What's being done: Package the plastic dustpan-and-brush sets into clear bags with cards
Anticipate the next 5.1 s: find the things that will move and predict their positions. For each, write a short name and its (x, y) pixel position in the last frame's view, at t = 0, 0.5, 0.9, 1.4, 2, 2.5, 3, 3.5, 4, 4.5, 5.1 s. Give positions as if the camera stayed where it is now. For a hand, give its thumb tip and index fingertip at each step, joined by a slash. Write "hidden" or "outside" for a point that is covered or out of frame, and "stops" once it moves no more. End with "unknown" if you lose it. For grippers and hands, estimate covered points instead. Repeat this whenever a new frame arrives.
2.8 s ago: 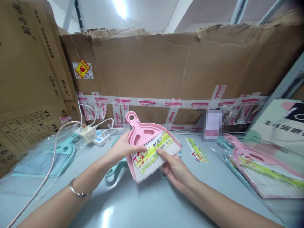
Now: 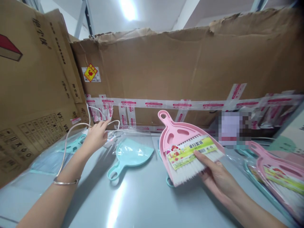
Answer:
pink dustpan and brush set: (186, 147) (192, 145) (187, 147) (185, 149) (190, 146) (183, 150) (178, 159) (167, 176) (164, 180) (163, 172) (176, 155)
green printed label card: (191, 151) (196, 149) (192, 151) (191, 153) (195, 151) (189, 154) (185, 161) (173, 173) (166, 177) (175, 167) (180, 159)
clear plastic bag: (126, 142) (132, 151) (131, 149) (132, 151) (114, 152) (140, 168) (136, 157) (141, 150) (152, 156) (156, 158) (176, 144)
teal dustpan: (132, 155) (132, 155) (137, 154) (144, 152) (144, 148) stops
left hand: (110, 133)/(114, 124) (123, 145)/(128, 147) (117, 159)/(128, 141) (125, 156)/(135, 145) (119, 122)/(118, 129) (150, 152)/(137, 147) (134, 154)/(133, 156) (134, 145)/(133, 146) (149, 159)/(150, 164) (165, 175)/(166, 178) (142, 147)/(136, 138)
right hand: (193, 150)/(193, 143) (197, 148)/(197, 140) (193, 149)/(193, 143) (193, 150)/(193, 143) (197, 148)/(196, 142) (192, 152)/(191, 145) (188, 157)/(187, 150) (177, 170)/(173, 164) (172, 174)/(167, 166) (171, 174)/(168, 168) (183, 161)/(184, 154)

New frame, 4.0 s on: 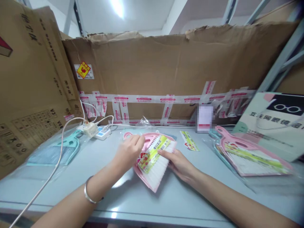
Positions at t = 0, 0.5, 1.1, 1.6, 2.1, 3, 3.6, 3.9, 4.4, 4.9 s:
pink dustpan and brush set: (152, 156) (151, 149) (162, 137) (155, 143) (145, 136) (146, 134) (148, 134) (153, 128) (153, 129) (155, 130)
green printed label card: (154, 154) (160, 145) (165, 140) (158, 144) (147, 137) (149, 141) (150, 139) (156, 133) (156, 135) (157, 138)
clear plastic bag: (143, 139) (145, 139) (161, 129) (157, 136) (147, 135) (147, 137) (150, 134) (154, 129) stops
left hand: (140, 141)/(141, 145) (152, 150)/(153, 153) (134, 130)/(129, 125) (149, 148)/(152, 147) (136, 137)/(139, 138) (134, 138)/(136, 137) (135, 131)/(140, 128) (145, 145)/(146, 133) (137, 137)/(137, 139) (137, 133)/(129, 130)
right hand: (157, 150)/(155, 147) (157, 149)/(156, 147) (166, 141)/(168, 137) (162, 144)/(162, 140) (168, 139)/(176, 141) (173, 143)/(169, 127) (169, 139)/(167, 142) (173, 135)/(171, 138) (176, 137)/(173, 141) (173, 141)/(171, 147)

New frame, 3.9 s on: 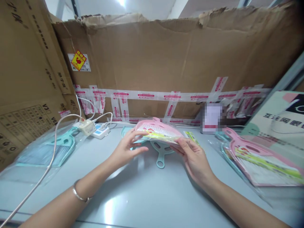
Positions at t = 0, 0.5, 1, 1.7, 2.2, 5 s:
pink dustpan and brush set: (156, 130) (157, 132) (158, 132) (151, 127) (154, 130) (260, 160)
green printed label card: (159, 136) (161, 140) (161, 143) (153, 142) (153, 147) (286, 181)
clear plastic bag: (157, 131) (158, 133) (159, 132) (152, 127) (154, 131) (260, 162)
teal dustpan: (127, 133) (127, 133) (127, 133) (127, 133) (127, 133) (134, 135)
left hand: (145, 149)/(147, 134) (137, 140)/(137, 143) (136, 135)/(128, 130) (140, 137)/(135, 133) (141, 138)/(136, 134) (128, 147)/(127, 147)
right hand: (179, 139)/(176, 141) (182, 142)/(178, 145) (179, 146)/(176, 152) (171, 140)/(169, 138) (163, 143)/(166, 138) unknown

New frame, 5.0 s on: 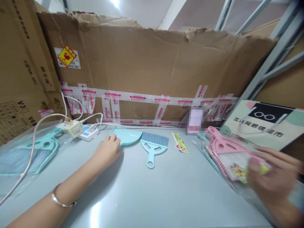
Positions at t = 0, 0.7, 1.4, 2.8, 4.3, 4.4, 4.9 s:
teal dustpan: (125, 137) (115, 144) (133, 142) (139, 147) (140, 154) stops
teal hand brush: (154, 146) (154, 146) (154, 146) (143, 146) (143, 153) (144, 153) (143, 156)
left hand: (119, 149)/(117, 149) (92, 117)/(84, 116) (123, 132)/(125, 131) (131, 136)/(134, 131) (136, 141)/(139, 137) stops

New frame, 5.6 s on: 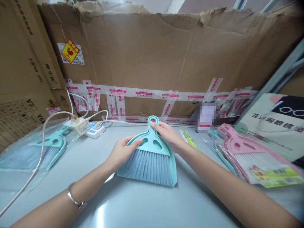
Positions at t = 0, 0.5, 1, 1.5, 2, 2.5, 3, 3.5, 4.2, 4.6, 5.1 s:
teal dustpan: (149, 156) (147, 145) (144, 140) (143, 137) (140, 137) (144, 133) (140, 130) (144, 131) (147, 129) (149, 129) (172, 125)
teal hand brush: (149, 153) (147, 142) (143, 138) (142, 135) (140, 136) (142, 131) (140, 130) (144, 131) (147, 130) (149, 130) (171, 126)
green printed label card: (189, 140) (189, 140) (190, 142) (194, 140) (162, 130) (147, 134) (145, 132) (144, 135) (147, 135) (150, 134) (173, 128)
clear plastic bag: hidden hidden hidden hidden hidden hidden hidden hidden hidden (2, 115) (119, 142)
left hand: (143, 138)/(145, 138) (136, 131)/(137, 129) (133, 129)/(134, 129) (130, 127)/(131, 126) (131, 128)/(132, 128) (130, 127)/(133, 126) (134, 130)/(131, 123) (134, 131)/(133, 125) (56, 104)/(35, 100) outside (119, 156)/(121, 160)
right hand: (148, 125)/(151, 129) (151, 126)/(151, 128) (186, 144)/(190, 136) (187, 138)/(190, 127) (160, 134)/(161, 131) (140, 151)/(131, 138) (159, 134)/(157, 134) (155, 134)/(151, 131) (156, 132)/(154, 129) (159, 131)/(157, 129) (179, 129)/(178, 127)

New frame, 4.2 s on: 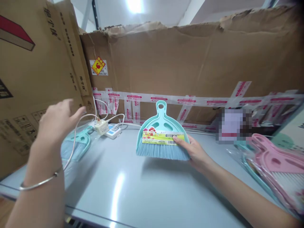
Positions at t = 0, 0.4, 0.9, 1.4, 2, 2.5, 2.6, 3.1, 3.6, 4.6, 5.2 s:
teal dustpan: (162, 133) (165, 133) (189, 130) (185, 140) (174, 170) (174, 154) (171, 155) (172, 148) (171, 149) (172, 141) (178, 136)
teal hand brush: (162, 134) (165, 133) (188, 131) (185, 141) (175, 171) (174, 154) (171, 155) (172, 148) (171, 149) (172, 140) (177, 135)
green printed label card: (163, 137) (166, 137) (189, 133) (187, 143) (175, 167) (176, 152) (174, 155) (174, 150) (174, 148) (173, 138) (178, 135)
clear plastic bag: hidden (56, 115) (135, 143) (139, 143) (158, 132) (163, 127) (169, 134) (173, 135) (171, 141) (173, 138) (178, 137)
left hand: (89, 108)/(75, 105) (50, 106)/(47, 106) (135, 156)/(136, 160) (133, 147)/(132, 150) (149, 131)/(146, 134) (151, 138)/(155, 139) (158, 145)/(161, 144) (159, 138)/(157, 143) (165, 147)/(163, 144) (159, 153)/(165, 144) (164, 147)/(164, 144)
right hand: (172, 136)/(170, 133) (175, 135)/(173, 133) (197, 135)/(196, 132) (194, 145)/(191, 140) (184, 162)/(179, 161) (183, 153)/(179, 152) (180, 154)/(177, 153) (184, 150)/(180, 146) (186, 148)/(183, 148) (190, 147)/(185, 148) (196, 145)/(195, 159)

